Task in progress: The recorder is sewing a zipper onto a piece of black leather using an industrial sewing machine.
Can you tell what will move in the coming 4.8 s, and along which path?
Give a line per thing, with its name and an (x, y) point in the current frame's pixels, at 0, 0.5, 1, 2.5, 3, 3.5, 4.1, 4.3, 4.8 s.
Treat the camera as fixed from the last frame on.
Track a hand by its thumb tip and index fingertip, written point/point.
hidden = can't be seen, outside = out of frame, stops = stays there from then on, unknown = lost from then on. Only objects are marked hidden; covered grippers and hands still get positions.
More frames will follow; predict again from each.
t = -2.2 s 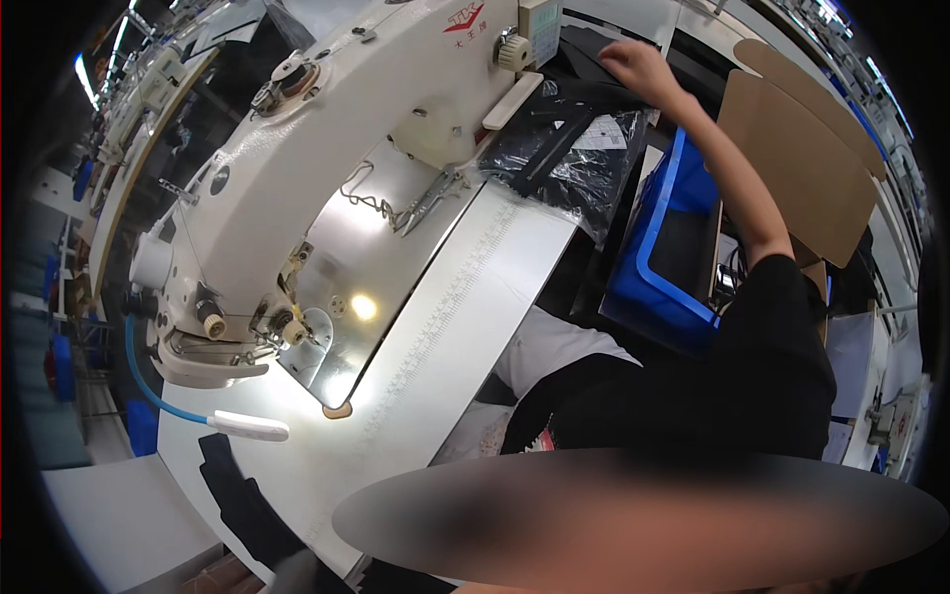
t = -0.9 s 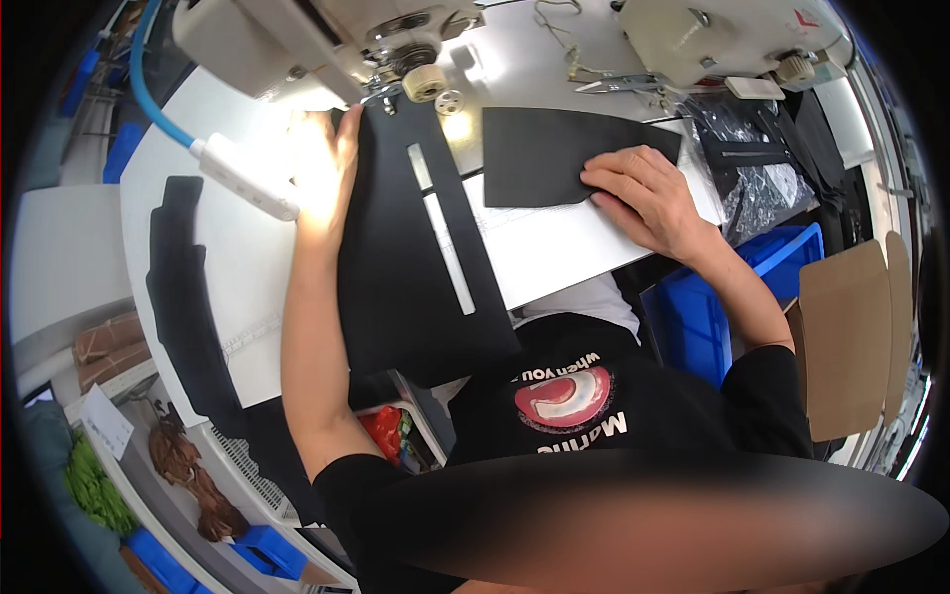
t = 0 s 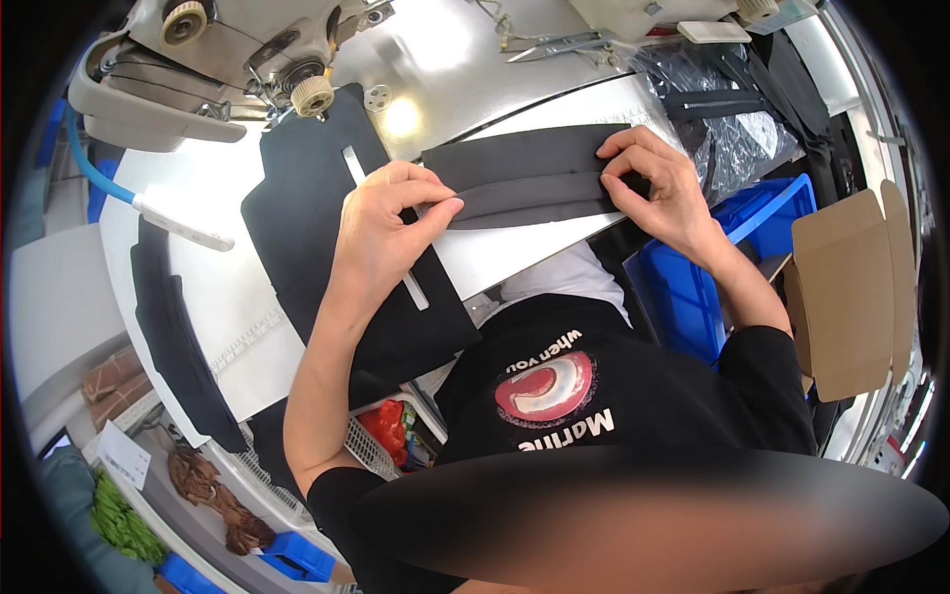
black rectangular lining piece: (522, 177) (538, 160) (511, 214) (516, 191) (519, 197) (500, 185) (511, 171) (525, 190) (523, 189)
black zipper: (714, 104) (714, 104) (714, 104) (463, 194) (463, 198) (460, 199) (472, 185) (484, 196) (481, 188)
left hand: (452, 207)/(449, 196) (458, 243)/(466, 217) (482, 221)/(445, 179) (436, 177)/(451, 143) (436, 176)/(436, 140) (408, 151)/(434, 133) (460, 187)/(435, 132) (464, 194)/(436, 135) (451, 361)/(428, 303)
right hand: (610, 182)/(617, 180) (531, 268)/(503, 192) (615, 259)/(607, 252) (484, 151)/(458, 123) (481, 146)/(456, 123) (519, 302)/(493, 287) (538, 279)/(521, 265) (481, 162)/(461, 132) (477, 152)/(459, 120)

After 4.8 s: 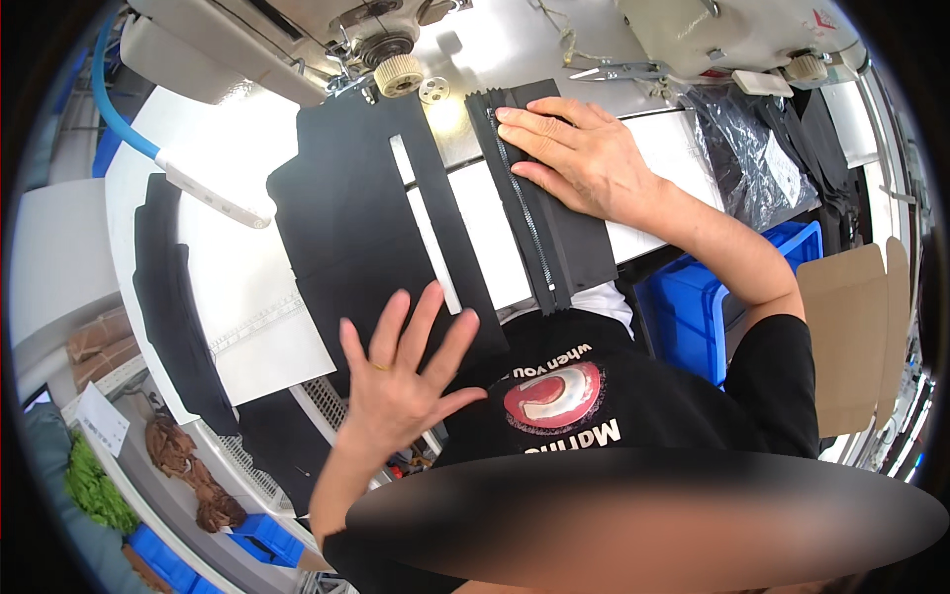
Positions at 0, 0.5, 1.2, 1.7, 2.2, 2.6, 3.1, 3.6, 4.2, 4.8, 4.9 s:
black leather panel with slot: (383, 230) (374, 252) (369, 255) (368, 262) (370, 262) (368, 258) (384, 238) (396, 245) stops
black rectangular lining piece: (561, 208) (554, 213) (502, 244) (510, 247) stops
black zipper: (520, 202) (513, 203) (440, 220) (446, 218) (446, 219) (444, 217) (441, 221) (438, 225) stops
left hand: (468, 370)/(455, 311) (425, 354)/(438, 323) (434, 365)/(452, 324) (435, 371)/(454, 329) (437, 367)/(457, 327) (448, 359)/(458, 325) (446, 339)/(422, 275) (400, 195)/(395, 162) (411, 203)/(395, 166) stops
right hand: (519, 165)/(506, 130) (510, 166)/(499, 131) (453, 187)/(435, 165) (454, 181)/(442, 165) (453, 177)/(443, 162) (452, 177)/(442, 162) (452, 183)/(428, 159) (449, 184)/(439, 162) (436, 173)/(417, 142) (435, 194)/(412, 143) (433, 194)/(410, 142)

